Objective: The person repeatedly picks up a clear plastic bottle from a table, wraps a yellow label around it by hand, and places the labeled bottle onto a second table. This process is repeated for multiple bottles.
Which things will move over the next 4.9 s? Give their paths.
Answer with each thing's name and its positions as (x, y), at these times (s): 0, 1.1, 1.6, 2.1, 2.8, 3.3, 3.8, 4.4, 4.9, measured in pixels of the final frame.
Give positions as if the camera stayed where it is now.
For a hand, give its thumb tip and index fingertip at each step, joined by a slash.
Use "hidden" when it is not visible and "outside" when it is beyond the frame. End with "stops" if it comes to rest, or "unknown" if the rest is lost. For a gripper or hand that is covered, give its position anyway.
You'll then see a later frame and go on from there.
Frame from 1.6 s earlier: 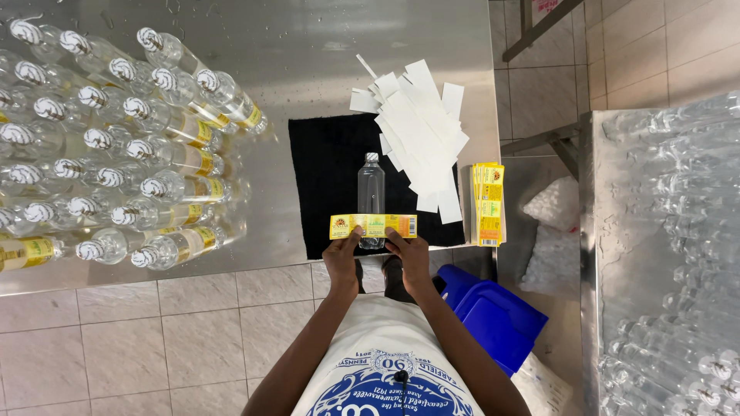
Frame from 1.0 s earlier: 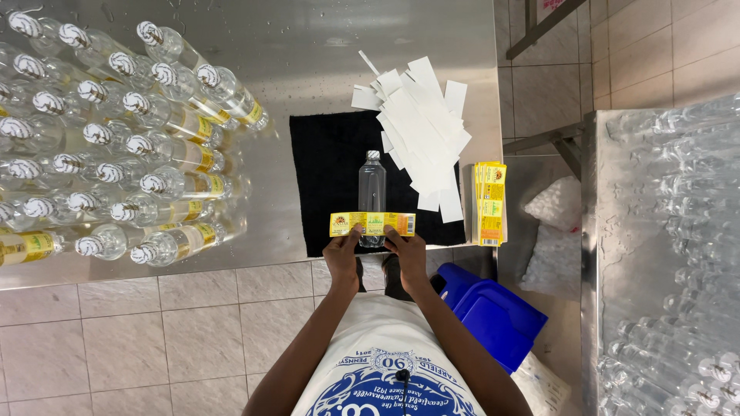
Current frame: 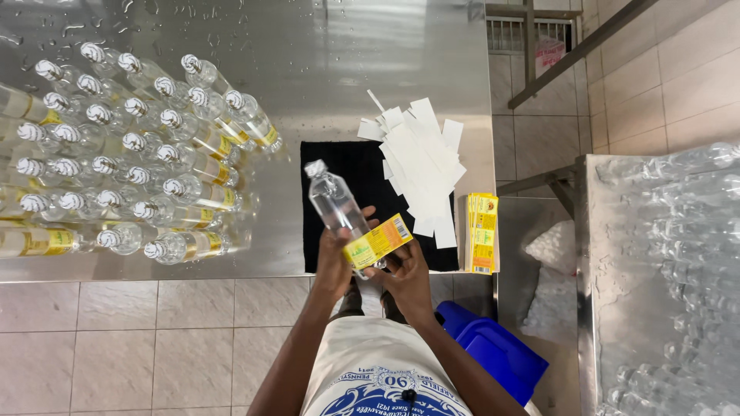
clear plastic bottle: (342, 217) (250, 196) (233, 151) stops
yellow label: (376, 243) (263, 204) (254, 181) (244, 158) stops
clear plastic bottle: hidden hidden hidden hidden hidden (600, 188) (394, 208) (387, 224) (376, 221)
yellow label: (482, 232) (482, 232) (482, 232) (485, 230) (441, 230) (346, 243) (318, 246) (318, 252) (357, 257)
left hand: (350, 229)/(354, 202) (279, 193)/(237, 188) (270, 169)/(230, 171) (440, 237)/(431, 217) (437, 226)/(434, 216) (339, 241)/(336, 241) (311, 243)/(317, 234) (312, 226)/(339, 220) (372, 231)/(380, 225)
right hand: (363, 271)/(401, 226) (376, 256)/(379, 232) (490, 248)/(502, 243) (489, 240)/(492, 240) (739, 222)/outside (632, 188)/(636, 180) (385, 206)/(387, 198) (373, 189)/(384, 186) (374, 221)/(372, 200)

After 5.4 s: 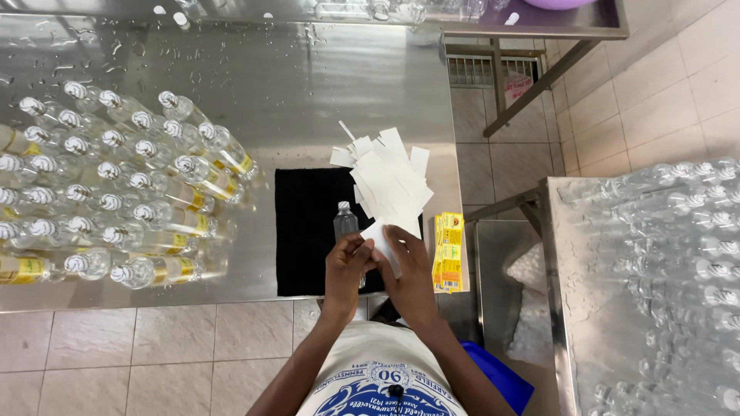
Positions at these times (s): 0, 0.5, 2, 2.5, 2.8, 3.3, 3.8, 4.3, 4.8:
yellow label: (383, 246) (394, 249) (406, 253) (405, 270) (380, 257) (387, 260) (410, 243) (417, 267) (501, 243)
white label backing strip: hidden hidden hidden hidden hidden hidden (397, 244) (403, 247) (370, 186)
left hand: (368, 240)/(373, 240) (376, 240)/(380, 237) (393, 242)/(394, 238) (395, 249)/(399, 242) (361, 228)/(354, 211) (381, 243)/(371, 221) (401, 260)/(402, 235) (395, 241)/(406, 252) (343, 171)/(344, 173)
right hand: (378, 252)/(386, 227) (387, 258)/(390, 233) (398, 252)/(401, 239) (414, 243)/(415, 243) (423, 271)/(416, 278) (411, 249)/(405, 250) (411, 248)/(405, 250) (423, 254)/(415, 258) (524, 262)/(519, 259)

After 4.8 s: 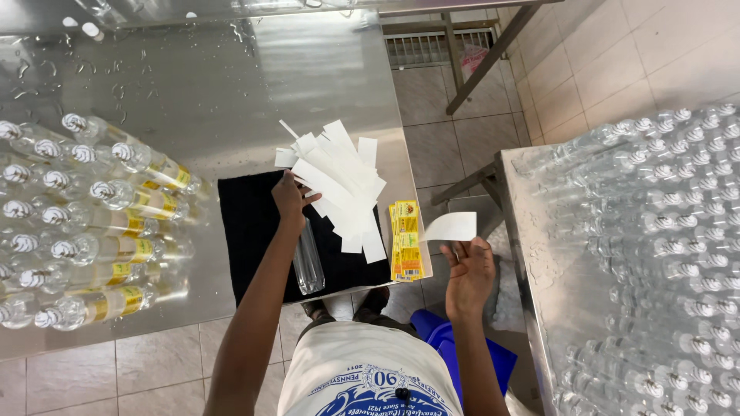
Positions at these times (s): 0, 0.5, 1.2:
yellow label: (450, 228) (361, 229) (307, 257)
left hand: (290, 172)/(294, 173) (359, 241)/(352, 229) (296, 268)/(297, 264)
right hand: (475, 243)/(470, 241) (384, 235)/(378, 238) (330, 268)/(330, 268)

